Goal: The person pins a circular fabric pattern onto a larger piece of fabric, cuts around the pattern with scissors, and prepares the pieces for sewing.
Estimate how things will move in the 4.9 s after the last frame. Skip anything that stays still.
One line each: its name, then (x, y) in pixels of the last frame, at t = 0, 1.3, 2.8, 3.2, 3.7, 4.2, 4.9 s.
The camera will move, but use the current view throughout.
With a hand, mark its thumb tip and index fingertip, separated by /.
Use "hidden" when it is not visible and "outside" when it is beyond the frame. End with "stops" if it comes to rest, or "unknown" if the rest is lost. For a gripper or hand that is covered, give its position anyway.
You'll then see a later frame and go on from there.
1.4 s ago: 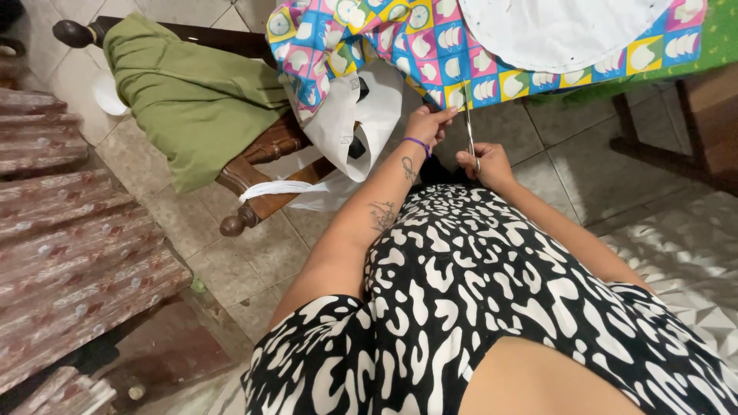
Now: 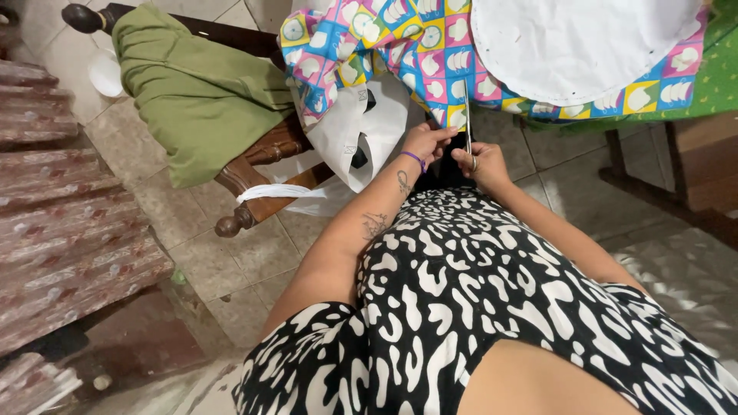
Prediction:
metal scissors: (468, 127) (465, 89) (461, 33) (464, 31) (465, 21) (464, 2) outside
colorful checkered fabric piece: (553, 106) (560, 107) (608, 101) (617, 99) (633, 91) (651, 75) outside
large colorful checkered fabric: (375, 48) (378, 38) (384, 22) (381, 21) (380, 23) (380, 15) (382, 25)
left hand: (461, 128)/(448, 127) (456, 127)/(443, 128) (453, 127)/(436, 127) (451, 128)/(436, 127) (448, 130)/(432, 128) (440, 125)/(429, 118) (436, 139)/(431, 126)
right hand: (450, 150)/(460, 161) (450, 104)/(455, 117) (438, 47)/(448, 72) (445, 50)/(454, 76) (446, 37)/(457, 60) (447, 26)/(462, 50) outside/(458, 23)

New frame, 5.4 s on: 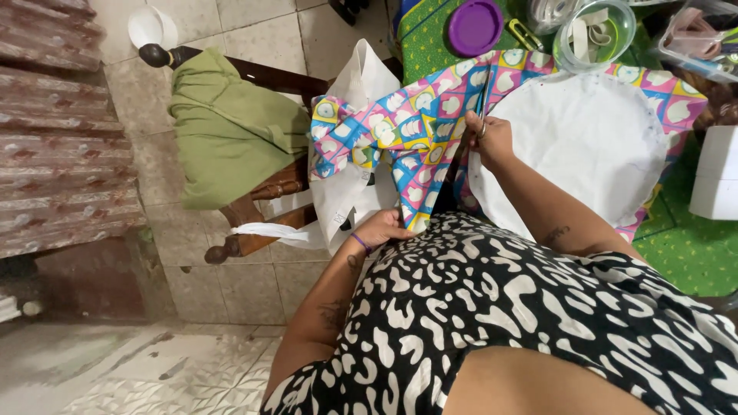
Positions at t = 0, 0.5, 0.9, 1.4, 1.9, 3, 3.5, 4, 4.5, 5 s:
metal scissors: (483, 99) (486, 93) (486, 89) (542, 116) (567, 50) (488, 148) (460, 131) (458, 134) (470, 129) (469, 130)
white circular pattern: (574, 150) (574, 150) (574, 150) (574, 150) (574, 150) (574, 150) (565, 162) stops
colorful checkered fabric piece: (669, 104) (668, 101) (668, 103) (668, 114) (668, 114) (668, 114) (595, 252) stops
large colorful checkered fabric: (404, 129) (404, 126) (401, 125) (357, 142) (338, 148) (351, 94) stops
clear round plastic container: (593, 35) (593, 35) (593, 35) (593, 35) (589, 49) (447, 67) (476, 59) stops
left hand: (418, 234)/(414, 222) (420, 233)/(415, 222) (413, 235)/(413, 221) (310, 155)/(302, 156) (302, 172)/(303, 177) (487, 82)/(497, 71) (495, 44)/(506, 41) (495, 80)/(493, 72) (497, 76)/(498, 64) (496, 74)/(494, 62)
right hand: (464, 110)/(471, 132) (462, 104)/(471, 125) (466, 101)/(475, 121) (517, 143)/(540, 132) (587, 88)/(582, 73) (463, 165)/(467, 170) (438, 139)/(435, 151) (434, 145)/(430, 154) (452, 131)/(447, 142) (450, 135)/(449, 150)

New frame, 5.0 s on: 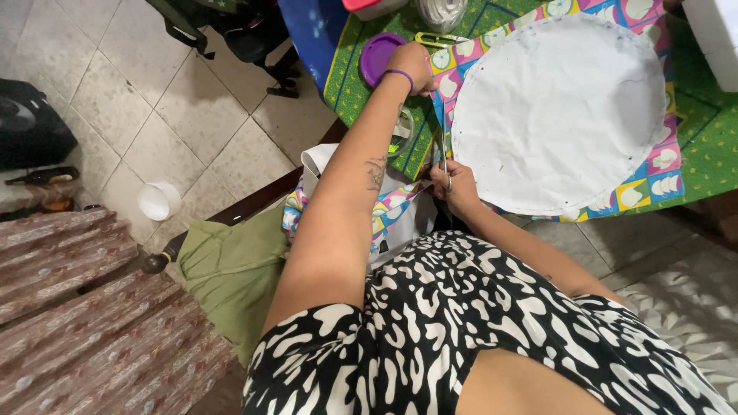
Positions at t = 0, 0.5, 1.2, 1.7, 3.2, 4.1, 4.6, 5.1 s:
metal scissors: (444, 152) (443, 152) (449, 135) (447, 130) (451, 110) (460, 89) (463, 76) (527, 172)
white circular pattern: (559, 114) (558, 113) (558, 114) (560, 114) (564, 116) (563, 118) (562, 122) (554, 130)
colorful checkered fabric piece: (646, 181) (646, 182) (645, 186) (646, 186) (651, 187) (650, 189) (647, 194) (643, 200)
small colorful fabric scrap: hidden hidden hidden hidden hidden (440, 75) (435, 76) (429, 56)
left hand: (437, 87)/(428, 80) (436, 88)/(429, 80) (447, 88)/(437, 78) (438, 102)/(435, 96) (440, 106)/(438, 94) (434, 116)/(434, 97) (436, 113)/(430, 93) (440, 82)/(427, 57)
right hand: (430, 168)/(438, 179) (427, 169)/(437, 179) (436, 151)/(437, 166) (433, 143)/(438, 158) (435, 104)/(436, 122) (446, 86)/(442, 103) (446, 78)/(444, 97) (500, 202)/(516, 202)

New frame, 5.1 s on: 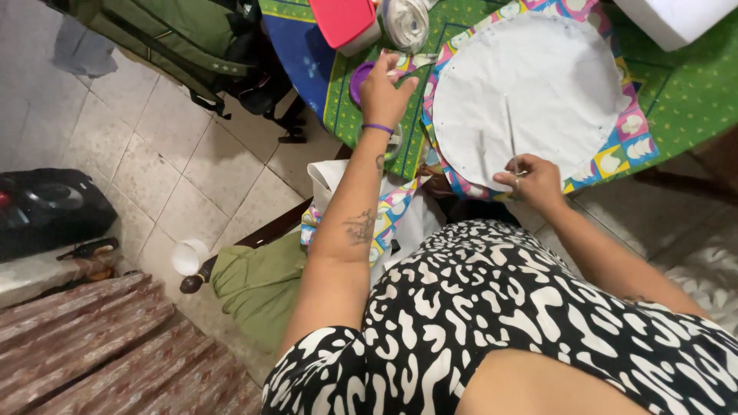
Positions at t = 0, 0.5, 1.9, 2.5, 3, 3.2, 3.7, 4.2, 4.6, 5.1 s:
metal scissors: (512, 144) (578, 192) (553, 198) (546, 198) (529, 197) (527, 196) (509, 195) (501, 194) (492, 191) (489, 189)
white circular pattern: (526, 101) (526, 112) (544, 116) (543, 113) (540, 111) (540, 109) (539, 106) stops
colorful checkered fabric piece: (623, 144) (621, 150) (628, 151) (628, 153) (625, 155) (627, 153) (630, 157) (631, 156) stops
small colorful fabric scrap: (406, 66) (404, 91) stops
left hand: (415, 78)/(401, 60) (474, 191)/(463, 192) (501, 207)/(492, 209) (500, 207)/(491, 210) (501, 209)/(491, 210) (499, 210)/(491, 210) (501, 213)/(493, 214) (503, 214)/(493, 213) (502, 216)/(496, 215) (504, 218)/(496, 219)
right hand: (493, 176)/(508, 174) (562, 226)/(574, 218) (571, 222)/(568, 212) (568, 222)/(567, 214) (545, 216)/(553, 213) (548, 218)/(554, 212) (525, 214)/(536, 214) (509, 206)/(523, 214) (502, 207)/(517, 214) (490, 203)/(503, 209)

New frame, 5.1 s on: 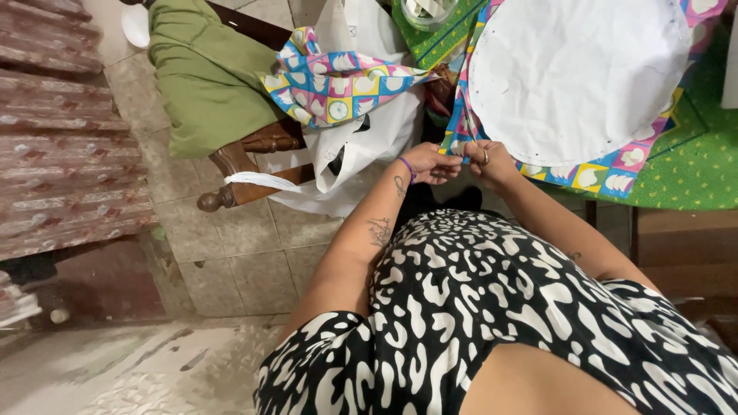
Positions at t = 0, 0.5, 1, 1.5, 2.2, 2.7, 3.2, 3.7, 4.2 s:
metal scissors: (472, 129) (473, 114) (465, 112) (460, 104) (463, 81) (466, 70) (469, 68) (473, 56) (475, 57)
small colorful fabric scrap: hidden (453, 146) (449, 151) (440, 153) (437, 155) (435, 161) (428, 163) (428, 142) (427, 135)
left hand: (464, 162)/(457, 162) (461, 163)/(453, 163) (451, 168)/(446, 166) (436, 169)/(432, 167) (429, 173)/(425, 169) (428, 177)/(425, 174) (424, 175)/(422, 172) (428, 150)/(422, 144) (426, 144)/(421, 139)
right hand: (464, 141)/(469, 156) (461, 123)/(462, 141) (453, 124)/(452, 137) (446, 108)/(446, 128) (450, 88)/(446, 109) (453, 81)/(448, 99) (454, 76)/(452, 97) (464, 61)/(456, 88) (458, 67)/(456, 87)

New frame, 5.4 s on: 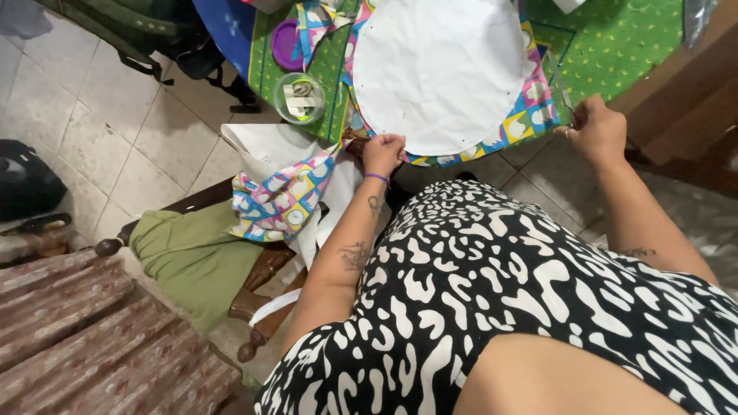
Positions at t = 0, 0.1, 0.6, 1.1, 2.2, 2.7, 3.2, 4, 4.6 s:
metal scissors: (563, 92) (569, 83) (562, 64) (567, 69) (591, 83) (591, 83) (591, 83) (591, 83) hidden
white circular pattern: (438, 69) (438, 70) (437, 68) (436, 71) (405, 75) (398, 92) (405, 95) (424, 106) (428, 99)
colorful checkered fabric piece: (519, 118) (520, 119) (519, 117) (517, 120) (475, 62) (447, 72) (439, 75) (451, 82) (448, 62)
left hand: (405, 137)/(403, 142) (406, 148)/(404, 155) (404, 153)/(403, 157) (405, 163)/(401, 167) (462, 101)/(441, 99) (438, 106)/(432, 116) (412, 121)/(405, 119) (423, 120)/(410, 101) (497, 126)/(468, 91)
right hand: (556, 127)/(581, 118) (581, 121)/(588, 116) (584, 100)/(576, 94) (555, 65)/(568, 61) (480, 80)/(486, 74) (468, 97)/(466, 74) (446, 108)/(440, 95) (447, 104)/(468, 88) (437, 77)/(465, 87)

